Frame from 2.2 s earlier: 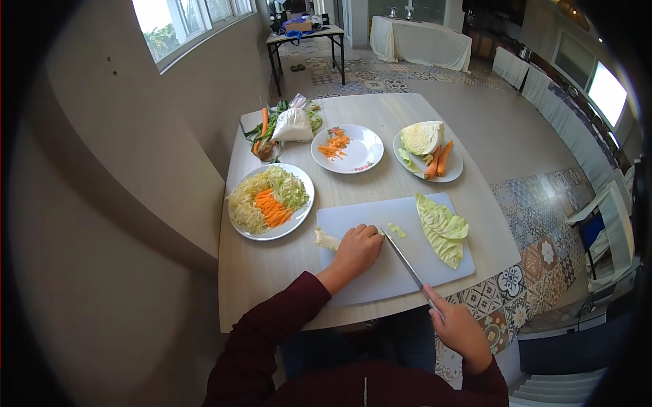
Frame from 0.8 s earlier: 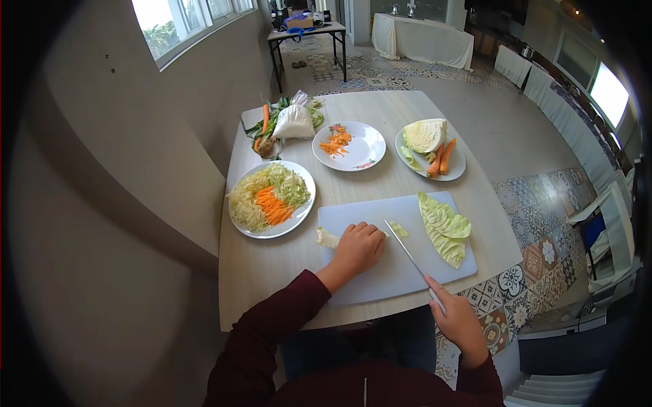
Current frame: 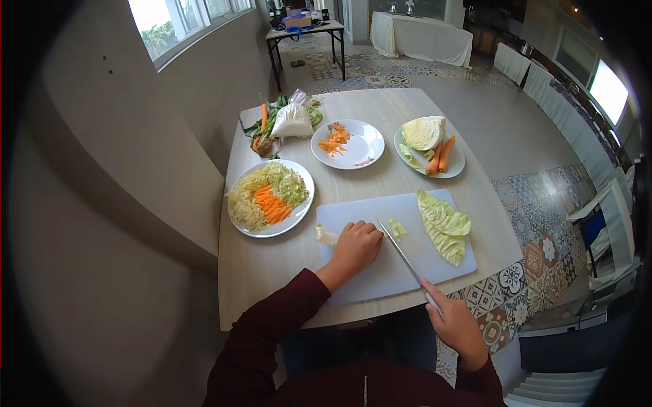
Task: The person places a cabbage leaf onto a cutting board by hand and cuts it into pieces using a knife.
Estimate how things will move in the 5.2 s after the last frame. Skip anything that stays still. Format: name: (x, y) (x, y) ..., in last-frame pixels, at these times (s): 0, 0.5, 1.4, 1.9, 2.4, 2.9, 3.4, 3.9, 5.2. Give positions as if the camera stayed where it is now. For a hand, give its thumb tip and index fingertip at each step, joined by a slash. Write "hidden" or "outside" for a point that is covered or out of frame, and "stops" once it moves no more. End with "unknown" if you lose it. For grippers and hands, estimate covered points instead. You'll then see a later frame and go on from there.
right hand: (429, 309)/(425, 282) (432, 314)/(428, 284) (425, 315)/(422, 286) (432, 321)/(427, 293) (432, 317)/(429, 288) (427, 315)/(424, 286) (430, 318)/(426, 288) (420, 313)/(418, 284) (420, 312)/(419, 283)

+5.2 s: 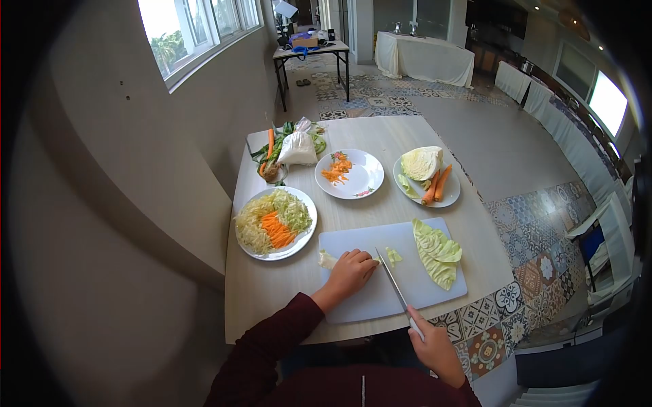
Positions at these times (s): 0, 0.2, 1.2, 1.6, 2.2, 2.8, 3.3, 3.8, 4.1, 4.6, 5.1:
kitchen knife with white handle: (399, 294) (399, 294) (403, 291) (403, 293) (395, 277) (403, 293) (406, 293) (402, 294) (402, 299) (394, 281) (403, 294)
right hand: (410, 332)/(410, 306) (411, 335)/(412, 310) (413, 329)/(414, 302) (411, 331)/(413, 303) (401, 312)/(403, 286) (413, 332)/(413, 306) (414, 331)/(416, 304) (411, 333)/(412, 307) (410, 336)/(411, 309) (402, 319)/(404, 294) (414, 332)/(414, 306)

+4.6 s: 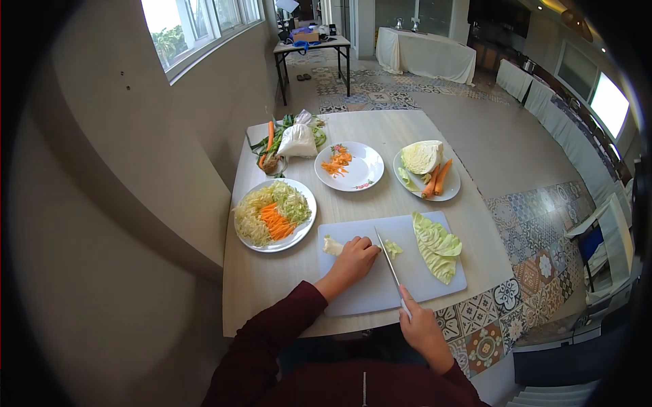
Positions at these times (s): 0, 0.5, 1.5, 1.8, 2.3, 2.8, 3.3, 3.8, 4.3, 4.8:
kitchen knife with white handle: (393, 274) (403, 287) (399, 290) (399, 290) (392, 277) (397, 287) (400, 286) (401, 284) (401, 291) (400, 291)
right hand: (401, 312)/(403, 287) (413, 326)/(413, 299) (408, 330)/(410, 303) (408, 331)/(409, 303) (401, 315)/(402, 285) (407, 326)/(407, 298) (410, 325)/(411, 296) (410, 323)/(411, 295) (409, 328)/(410, 300) (407, 329)/(408, 301)

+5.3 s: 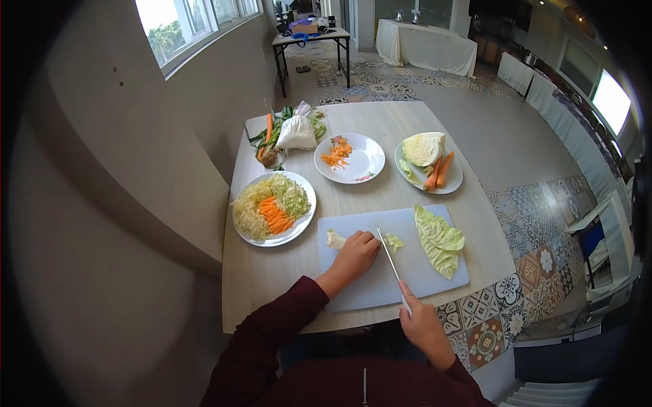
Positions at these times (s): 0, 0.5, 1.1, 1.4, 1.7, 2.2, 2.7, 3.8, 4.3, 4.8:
kitchen knife with white handle: (394, 271) (401, 282) (402, 279) (400, 280) (399, 281) (396, 277) (395, 273) (401, 280) (398, 282) (394, 276)
right hand: (403, 308)/(403, 281) (409, 318)/(409, 292) (412, 319)/(413, 290) (409, 321)/(411, 292) (409, 322)/(410, 293) (404, 319)/(407, 289) (404, 315)/(406, 286) (410, 321)/(412, 293) (408, 323)/(409, 295) (403, 317)/(406, 287)

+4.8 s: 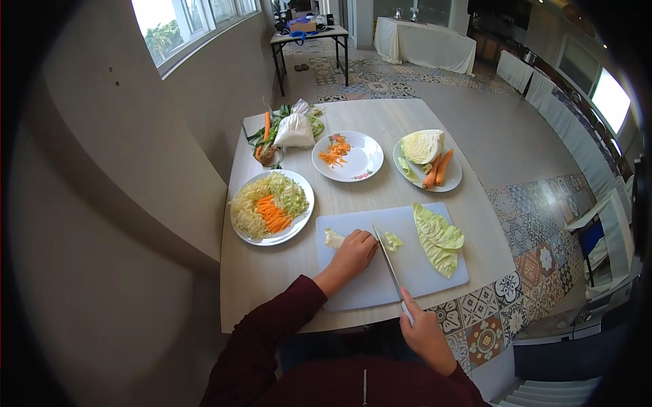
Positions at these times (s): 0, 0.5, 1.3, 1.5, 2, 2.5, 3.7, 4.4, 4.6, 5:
kitchen knife with white handle: (393, 275) (392, 274) (398, 278) (398, 278) (396, 278) (396, 280) (400, 286) (396, 275) stops

